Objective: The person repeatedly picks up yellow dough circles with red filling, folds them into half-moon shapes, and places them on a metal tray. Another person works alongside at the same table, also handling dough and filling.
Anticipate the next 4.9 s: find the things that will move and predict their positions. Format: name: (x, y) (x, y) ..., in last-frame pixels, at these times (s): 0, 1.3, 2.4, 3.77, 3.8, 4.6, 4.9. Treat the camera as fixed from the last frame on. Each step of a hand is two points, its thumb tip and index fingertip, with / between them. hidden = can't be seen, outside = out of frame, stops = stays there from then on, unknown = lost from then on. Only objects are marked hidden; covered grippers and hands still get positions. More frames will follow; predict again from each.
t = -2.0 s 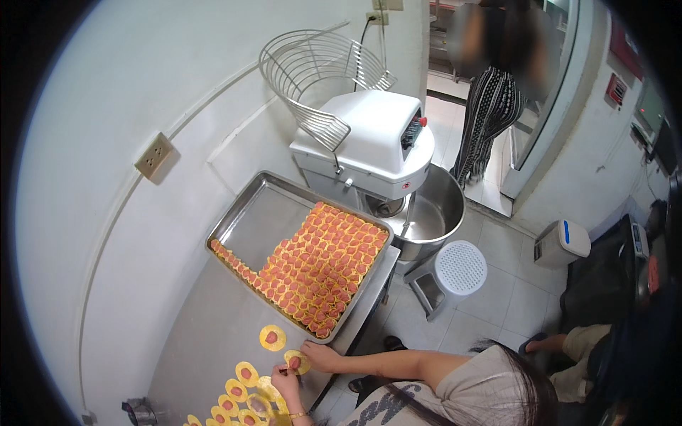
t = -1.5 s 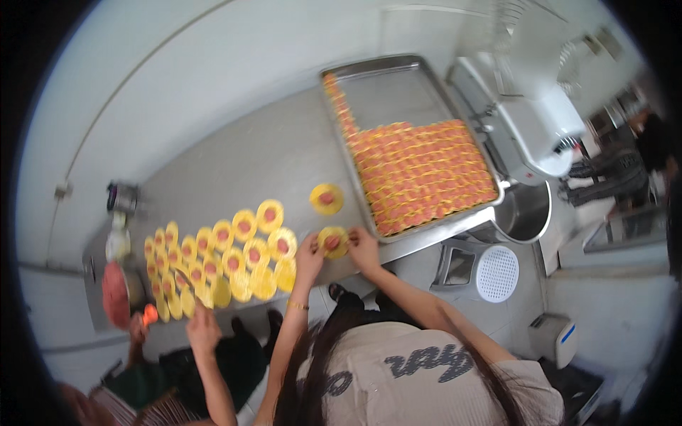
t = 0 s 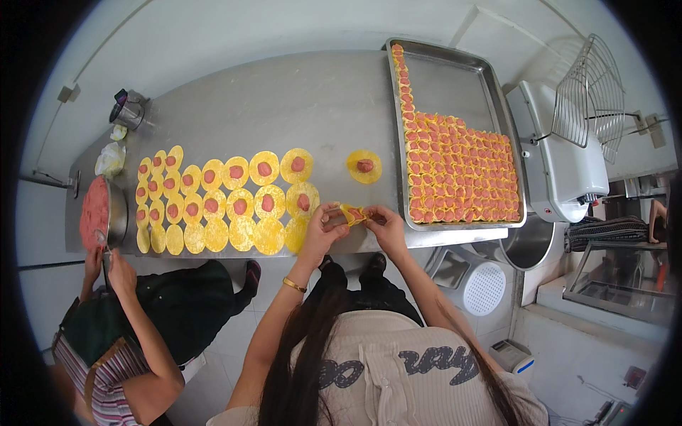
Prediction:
yellow dough circle with red filling: (354, 214) (361, 226) (367, 224) (397, 191) (412, 180) (456, 127) (459, 127)
left hand: (347, 224)/(343, 215) (362, 233)/(354, 223) (363, 232)/(356, 222) (353, 198)/(362, 198) (352, 196)/(360, 196) (334, 183)/(331, 183) (339, 180)/(332, 179)
right hand: (365, 224)/(364, 211) (372, 229)/(364, 218) (374, 228)/(368, 211) (400, 193)/(397, 182) (412, 184)/(410, 173) (461, 132)/(452, 124) (463, 128)/(455, 123)

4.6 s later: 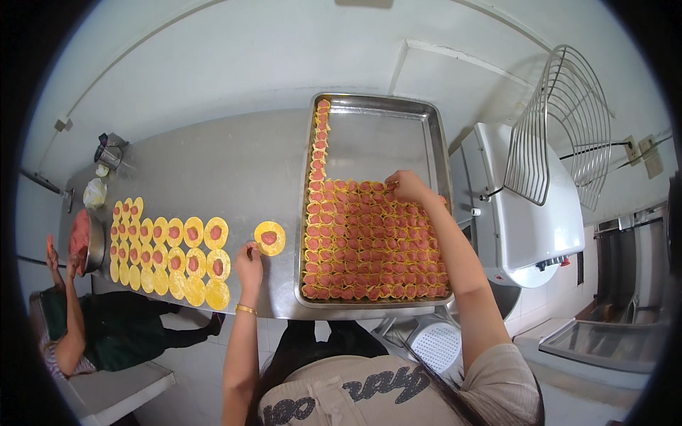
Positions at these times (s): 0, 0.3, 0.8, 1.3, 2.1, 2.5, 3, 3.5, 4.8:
yellow dough circle with red filling: (270, 237) (269, 238) (269, 238) (268, 245) (259, 248) (261, 265) (247, 265) (244, 268) (259, 280)
left hand: (254, 248)/(254, 247) (259, 245)/(254, 244) (263, 244)/(259, 247) (263, 253)/(257, 257) (255, 245)/(258, 243) (255, 262)/(261, 257) (253, 264)/(256, 257) (247, 275)/(246, 266) (274, 286)/(262, 276)
right hand: (396, 192)/(387, 183) (396, 188)/(389, 182) (399, 186)/(390, 183) (399, 186)/(389, 182) (282, 236)/(281, 227) (282, 256)/(285, 253) (267, 265)/(267, 257) (273, 271)/(274, 258) (282, 278)/(273, 270)

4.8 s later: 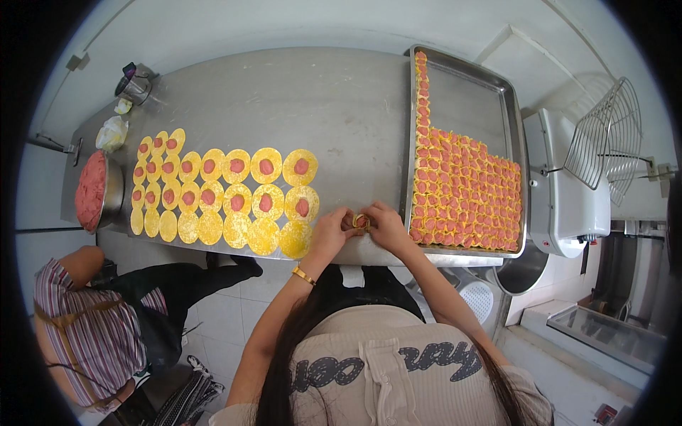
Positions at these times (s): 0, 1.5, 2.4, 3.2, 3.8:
yellow dough circle with red filling: (360, 222) (349, 217) (487, 145) (480, 151) hidden
left hand: (365, 230)/(350, 219) (348, 222)/(345, 215) (327, 226)/(343, 228) (348, 229)/(363, 229) (317, 233)/(334, 232)
right hand: (370, 222)/(362, 213) (367, 224)/(357, 213) (489, 148)/(486, 136) (485, 153)/(475, 145) (473, 124)/(469, 110)

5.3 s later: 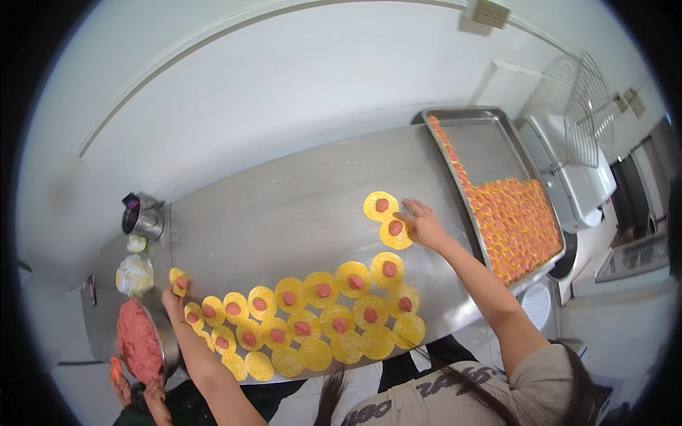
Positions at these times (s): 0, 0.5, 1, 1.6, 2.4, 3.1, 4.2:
yellow dough circle with red filling: (179, 282) (320, 259) (450, 301) (445, 305) (452, 293) (451, 307) (455, 308)
yellow dough circle with red filling: (396, 231) (438, 251) stops
left hand: (171, 285)/(173, 284) (300, 267)/(307, 256) (435, 295)/(433, 290) (435, 314)/(431, 302) (442, 304)/(436, 297) (443, 313)/(437, 304) (449, 313)/(443, 308)
right hand: (410, 230)/(394, 215) (436, 260)/(431, 248) (453, 289)/(446, 288) (449, 302)/(442, 295) (455, 295)/(453, 288) (455, 301)/(448, 295) (457, 304)/(450, 299)

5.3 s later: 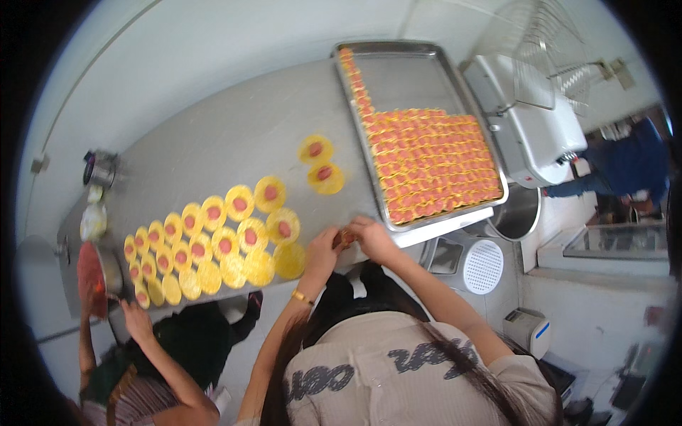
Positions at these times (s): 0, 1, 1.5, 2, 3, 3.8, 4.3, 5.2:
yellow dough circle with red filling: (347, 236) (351, 215) (362, 202) (384, 164) (442, 116) (446, 117) (444, 117) hidden
yellow dough circle with red filling: (325, 177) (325, 177) (325, 177) (325, 177) (325, 177) (325, 177) (325, 177) (318, 191)
left hand: (344, 244)/(339, 235) (335, 208)/(348, 201) (347, 196)/(360, 188) (366, 169)/(378, 155) (301, 215)/(307, 205) (307, 233)/(315, 230) (311, 209)/(302, 208) (307, 194)/(307, 189)
right hand: (358, 239)/(345, 226) (357, 226)/(346, 204) (370, 208)/(354, 191) (393, 170)/(384, 153) (449, 118)/(437, 112) (453, 115)/(438, 113) (450, 115)/(436, 112) (351, 169)/(345, 167)

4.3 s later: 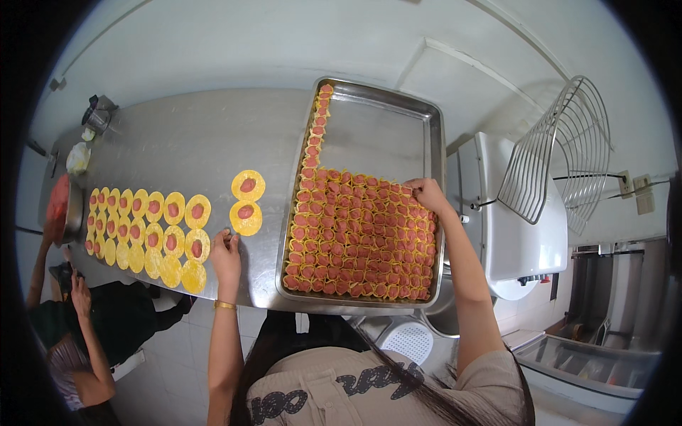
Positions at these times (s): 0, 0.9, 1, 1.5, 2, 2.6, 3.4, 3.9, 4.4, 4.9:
yellow dough circle with red filling: (245, 216) (236, 227) (238, 236) (246, 258) (238, 259) (226, 253) (238, 269) (241, 270) (247, 266) (249, 265)
left hand: (234, 238)/(228, 233) (234, 222)/(238, 217) (235, 228)/(242, 222) (239, 250)/(246, 246) (240, 255)/(244, 251) (227, 259)/(228, 256) (247, 276)/(241, 264) (253, 278)/(244, 264) (255, 273)/(247, 260) (255, 271)/(253, 257)
right hand: (417, 190)/(403, 182) (274, 217)/(271, 213) (256, 220)/(257, 222) (267, 253)/(269, 248) (257, 259)/(258, 252) (254, 262)/(254, 253) (259, 274)/(253, 255) (265, 277)/(259, 261) (267, 269)/(262, 256) (267, 271)/(263, 256)

